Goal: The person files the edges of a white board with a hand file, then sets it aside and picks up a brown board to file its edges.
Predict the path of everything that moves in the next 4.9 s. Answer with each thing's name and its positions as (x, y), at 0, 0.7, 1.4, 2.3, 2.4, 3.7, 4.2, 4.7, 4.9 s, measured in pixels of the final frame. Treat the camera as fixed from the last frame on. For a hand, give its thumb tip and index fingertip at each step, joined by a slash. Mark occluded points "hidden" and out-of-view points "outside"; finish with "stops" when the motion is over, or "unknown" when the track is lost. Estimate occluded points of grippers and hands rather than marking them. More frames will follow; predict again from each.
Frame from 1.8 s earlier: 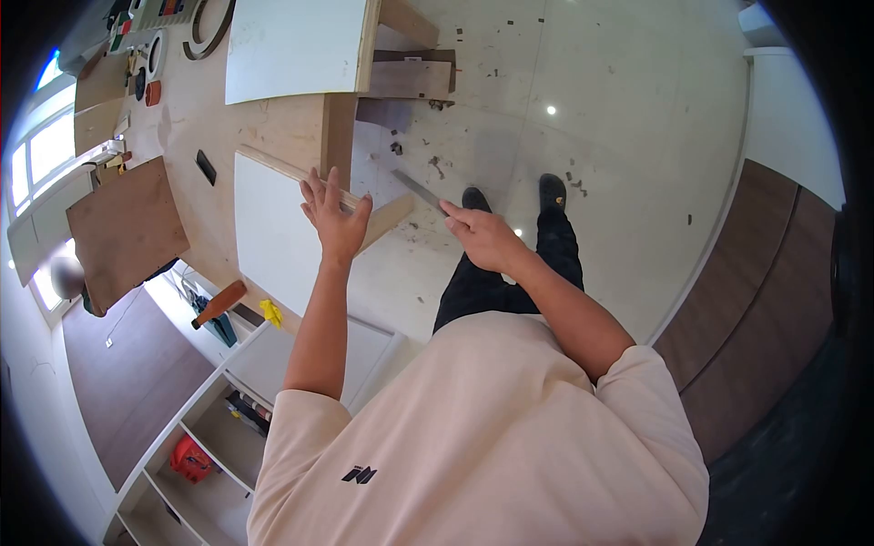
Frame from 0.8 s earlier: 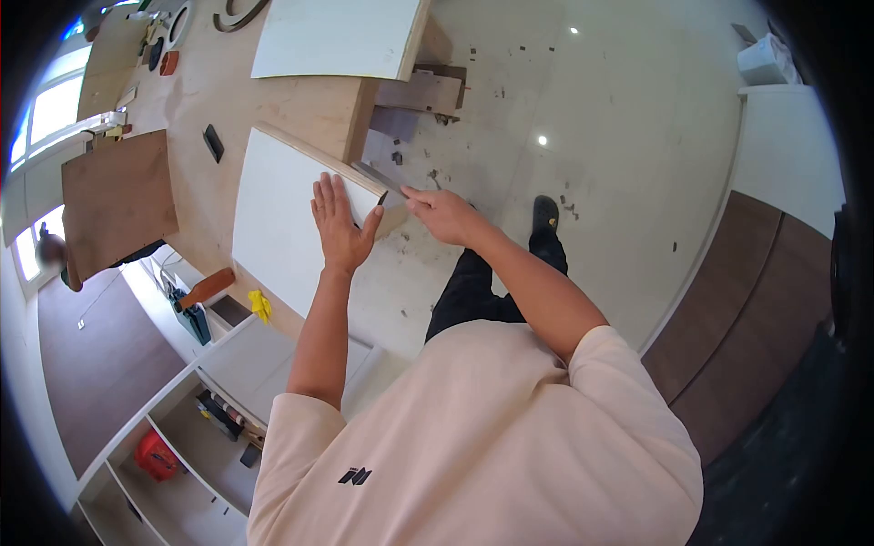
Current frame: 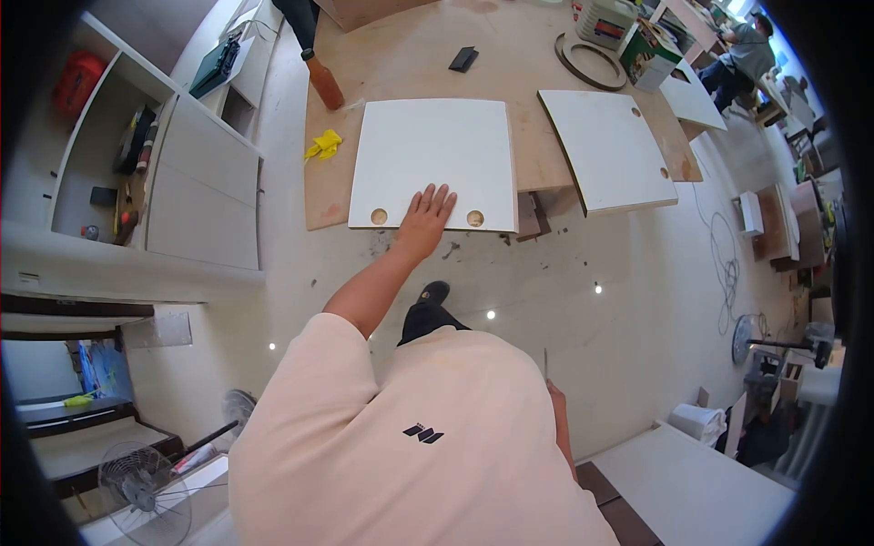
board with white and brown wood-grain faces: (434, 161) (464, 72) (408, 138) (448, 157) (451, 156) (451, 150) (435, 150) (422, 157) (421, 156)
flat metal hand file: (546, 371) (549, 358) (563, 386) (565, 383) (565, 383) (469, 242) (408, 246) (395, 216) (392, 242)
left hand: (434, 217)/(449, 194) (439, 61)/(441, 45) (366, 164)/(362, 158) (476, 228)/(476, 229) (476, 248)/(473, 249) (420, 174)/(421, 147) (415, 169)/(421, 141) (401, 159)/(415, 143) (400, 153)/(411, 134)
right hand: (547, 379)/(543, 376) (548, 370)/(540, 370) (560, 398)/(559, 393) (569, 403)/(569, 396) (564, 402)/(565, 396) (462, 274)/(483, 254) (401, 279)/(421, 261) (389, 247)/(394, 228) (380, 273)/(388, 256)

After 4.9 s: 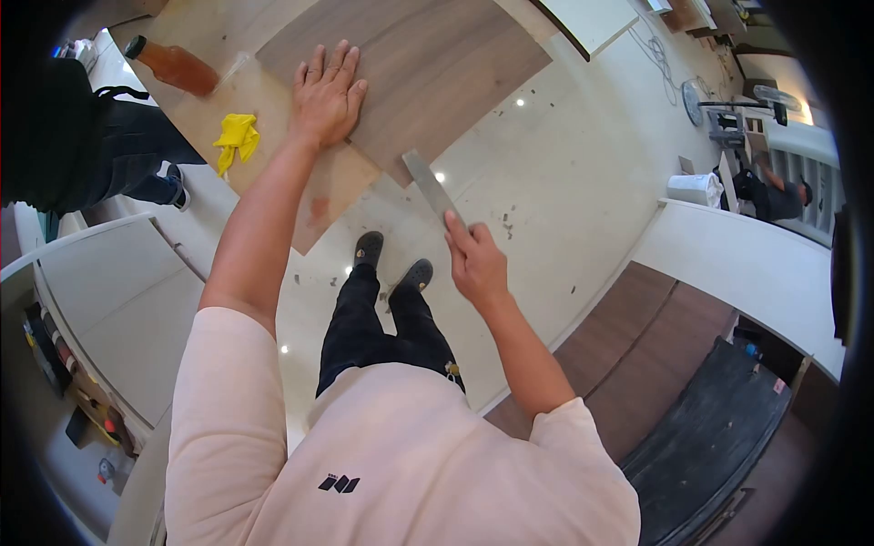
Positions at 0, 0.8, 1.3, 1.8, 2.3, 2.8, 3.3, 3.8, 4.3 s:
flat metal hand file: (434, 194) (420, 196) (418, 142) (442, 123) (449, 114) (472, 101) (455, 140) (435, 161) (431, 193)
left hand: (359, 79)/(355, 48) (361, 83)/(355, 51) (360, 84)/(354, 52) (384, 72)/(367, 43) unknown
right hand: (446, 239)/(444, 214) (436, 235)/(431, 210) (436, 188)/(432, 163) (458, 168)/(455, 142) (469, 163)/(466, 139) (482, 145)/(482, 123) (470, 186)/(468, 160) (453, 206)/(451, 180) (445, 238)/(443, 212)

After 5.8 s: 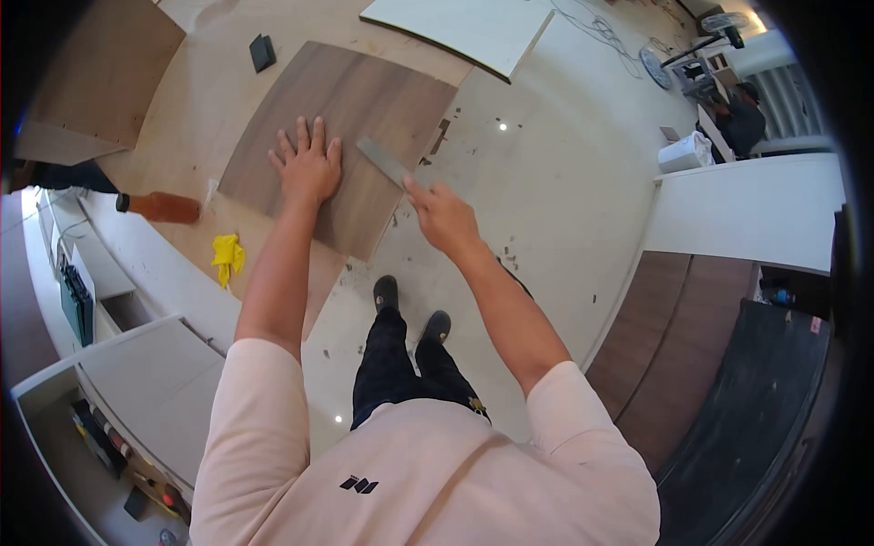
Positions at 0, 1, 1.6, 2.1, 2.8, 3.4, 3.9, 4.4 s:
flat metal hand file: (389, 167) (450, 212) (407, 163) (403, 176) (389, 182) (438, 166) (458, 177) (432, 169)
left hand: (335, 142)/(316, 120) (315, 79)/(277, 79) (327, 89)/(291, 78) stops
right hand: (415, 203)/(407, 182) (471, 246)/(462, 221) (435, 196)/(423, 174) (438, 215)/(424, 194) (424, 215)/(408, 195) (463, 199)/(454, 178) (478, 205)/(469, 186) (459, 205)/(448, 183)

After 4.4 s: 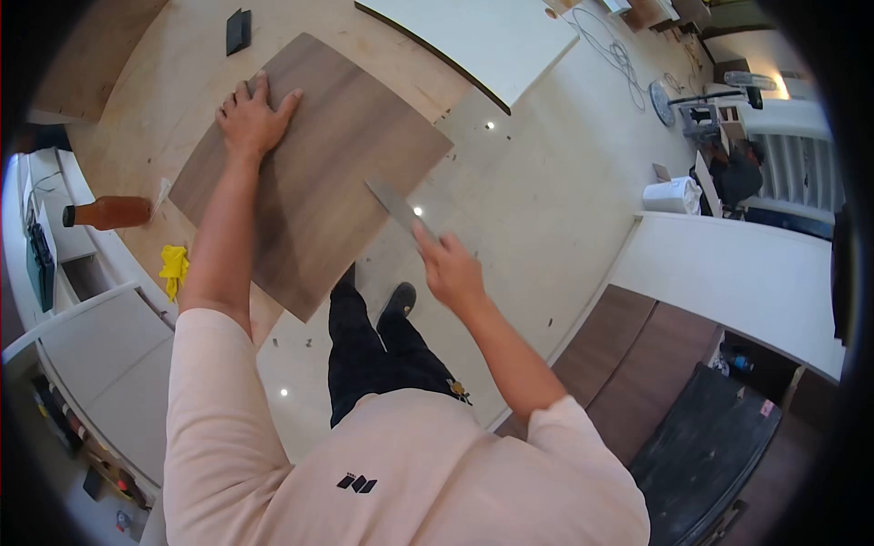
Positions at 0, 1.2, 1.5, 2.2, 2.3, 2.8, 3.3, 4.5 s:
flat metal hand file: (399, 210) (424, 143) (448, 196) (448, 142) (457, 176) (448, 152) (430, 128) (432, 190)
left hand: (297, 95)/(260, 72) (320, 57)/(271, 53) (319, 56)/(271, 55) (319, 57)/(270, 53) (320, 57)/(272, 54) (319, 57)/(271, 54) (318, 57)/(270, 53) (320, 73)/(273, 50)
right hand: (422, 255)/(414, 230) (449, 185)/(440, 162) (474, 236)/(464, 213) (476, 181)/(466, 159) (481, 213)/(472, 192) (474, 189)/(467, 167) (456, 167)/(447, 144) (455, 230)/(447, 205)

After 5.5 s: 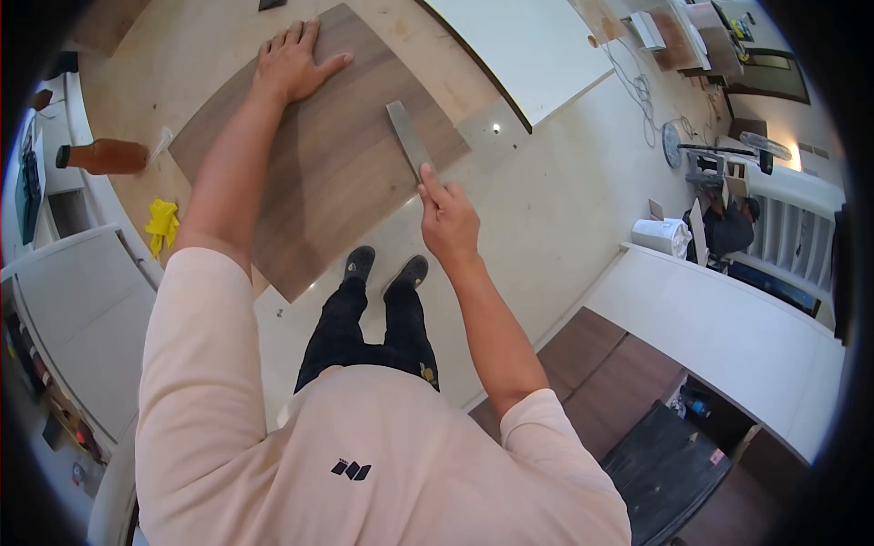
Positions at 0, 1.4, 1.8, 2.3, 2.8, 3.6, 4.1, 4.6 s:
board with white and brown wood-grain faces: (320, 147) (270, 181) (303, 151) (307, 150) (312, 149) (315, 150) (293, 158) (291, 158)
flat metal hand file: (410, 145) (433, 61) (343, 252) (370, 242) (372, 200) (396, 254) (358, 257) (318, 233)
left hand: (346, 57)/(312, 16) (444, 180)/(391, 125) (382, 285)/(353, 282) (410, 270)/(378, 265) (418, 242)/(389, 231) (439, 277)/(402, 283) (393, 278)/(360, 273) (357, 269)/(325, 256)
right hand: (424, 195)/(422, 165) (405, 96)/(397, 81) (344, 125)/(333, 106) (331, 96)/(319, 67) (336, 91)/(321, 67) (336, 98)/(321, 67) (272, 143)/(267, 100) (276, 136)/(270, 97)

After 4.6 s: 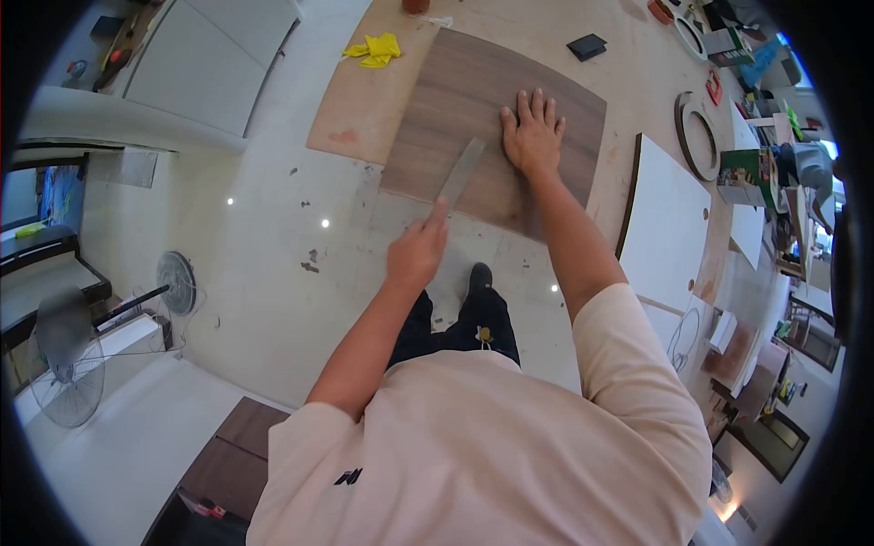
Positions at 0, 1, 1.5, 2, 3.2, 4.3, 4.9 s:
flat metal hand file: (456, 180) (434, 167) (407, 177) (376, 203) (421, 181) (405, 217) (428, 173)
left hand: (444, 228)/(441, 196) (419, 219)/(416, 188) (397, 227)/(390, 197) (375, 248)/(368, 220) (410, 235)/(404, 205) (402, 268)/(394, 239) (417, 225)/(415, 195)
right hand: (505, 111)/(526, 92) (487, 102)/(521, 88) (485, 102)/(520, 87) unknown

